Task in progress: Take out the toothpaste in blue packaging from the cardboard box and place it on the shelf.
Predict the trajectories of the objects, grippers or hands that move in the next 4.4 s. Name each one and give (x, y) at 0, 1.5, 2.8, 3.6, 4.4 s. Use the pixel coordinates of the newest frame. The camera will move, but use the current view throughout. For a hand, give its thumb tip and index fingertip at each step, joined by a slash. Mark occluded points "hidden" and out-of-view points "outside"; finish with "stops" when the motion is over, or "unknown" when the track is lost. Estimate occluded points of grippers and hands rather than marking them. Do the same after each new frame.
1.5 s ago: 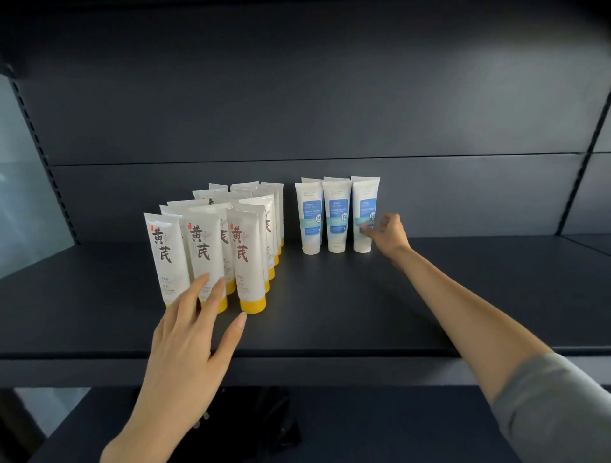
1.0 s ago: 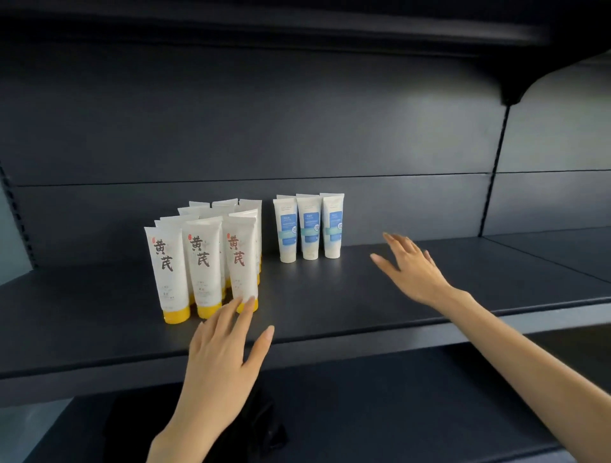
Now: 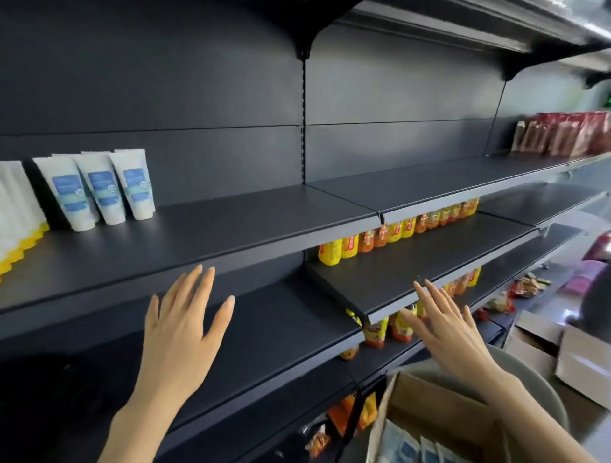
white and blue tube: hidden (465, 462) (397, 406) (374, 414) (382, 410)
left hand: (230, 302)/(212, 268) (398, 417)/(388, 392) (396, 403)/(398, 400) (377, 406)/(377, 407) (384, 403)/(383, 404)
right hand: (406, 314)/(416, 276) outside (392, 427)/(398, 417) outside outside

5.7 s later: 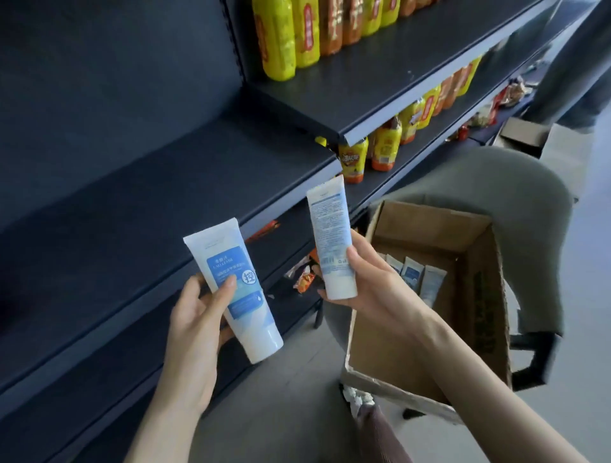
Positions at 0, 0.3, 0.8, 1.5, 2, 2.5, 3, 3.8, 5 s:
white and blue tube: (236, 290) outside hidden hidden hidden hidden hidden hidden outside
white and blue tube: (332, 238) (178, 252) hidden hidden outside outside outside hidden outside
left hand: (234, 279)/(238, 267) outside unknown
right hand: (344, 252)/(330, 229) (194, 279)/(204, 233) unknown

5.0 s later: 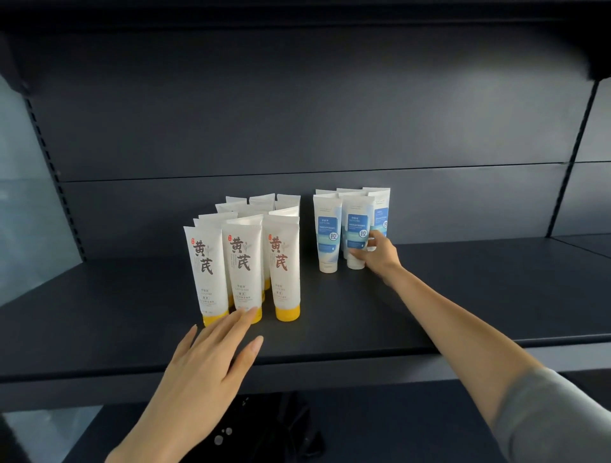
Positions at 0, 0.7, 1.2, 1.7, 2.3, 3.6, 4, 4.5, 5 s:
left hand: (251, 342)/(258, 295) (275, 324)/(271, 286) (380, 350)/(363, 301) outside/(537, 357) outside outside outside outside outside
right hand: (350, 248)/(361, 235) (402, 261)/(418, 232) (574, 379)/(585, 313) outside outside outside outside outside outside

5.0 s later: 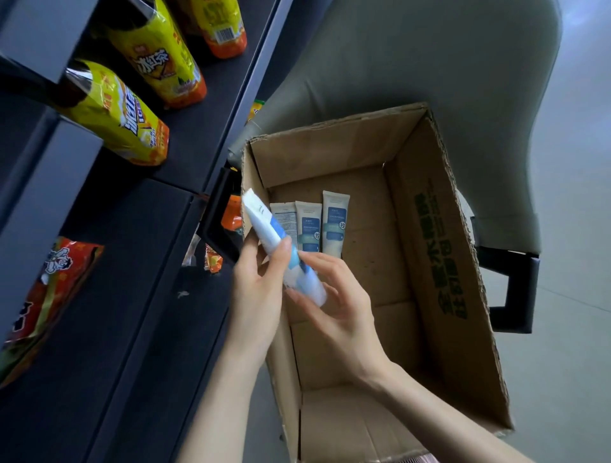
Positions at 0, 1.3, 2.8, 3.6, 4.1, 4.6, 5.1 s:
white and blue tube: (283, 247) (258, 249) hidden hidden hidden hidden hidden
left hand: (287, 238)/(286, 223) (279, 254)/(259, 228) unknown
right hand: (292, 289)/(300, 255) (321, 236)/(338, 226) unknown

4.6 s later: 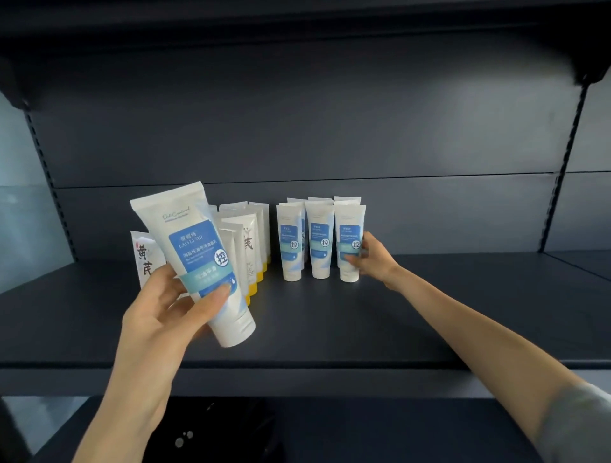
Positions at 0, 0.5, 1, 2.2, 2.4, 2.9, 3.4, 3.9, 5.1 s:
white and blue tube: (199, 263) (178, 256) (228, 246) (286, 243) (288, 249) (287, 249) (286, 249) (286, 249) hidden
left hand: (240, 292)/(217, 259) (208, 296)/(198, 255) (257, 276)/(247, 240) (166, 373)/(169, 304) (152, 377)/(160, 307) (163, 377)/(180, 305) (223, 401)/(258, 315) outside/(425, 391) outside
right hand: (343, 256)/(349, 239) (342, 250)/(358, 238) (270, 276)/(276, 230) (272, 264)/(296, 242) (276, 270)/(299, 252) (281, 265)/(305, 253) (373, 329)/(403, 282) outside outside

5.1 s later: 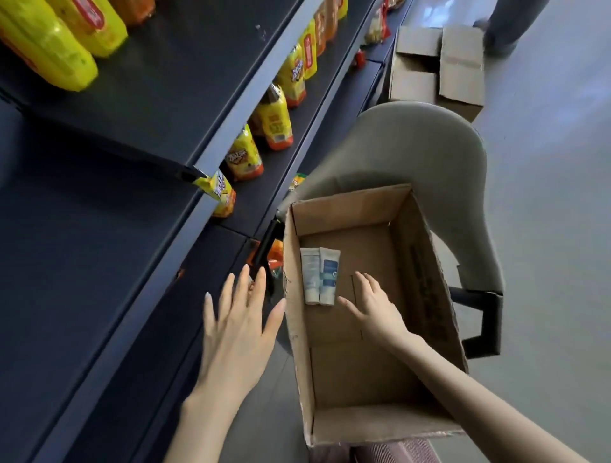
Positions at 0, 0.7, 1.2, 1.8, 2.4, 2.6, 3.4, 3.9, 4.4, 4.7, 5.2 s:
white and blue tube: (328, 276) (329, 276) (316, 272) (295, 284) (260, 285) (254, 294) (230, 313) (195, 376) outside hidden hidden
white and blue tube: (310, 275) (310, 275) (310, 275) (310, 275) (310, 275) (310, 275) (313, 276) (313, 294) outside hidden hidden
left hand: (279, 305)/(255, 261) (301, 303)/(283, 268) (301, 296)/(281, 264) (308, 290)/(301, 276) (272, 284)/(268, 276) (265, 291)/(261, 284) (239, 310)/(235, 306) (205, 381)/(199, 367) outside unknown
right hand: (338, 296)/(356, 269) (319, 291)/(324, 289) (312, 286)/(315, 288) (295, 325)/(299, 304) (315, 278)/(325, 268) (309, 280)/(323, 268) (312, 277)/(310, 277) (323, 304)/(309, 296) outside/(147, 435) unknown

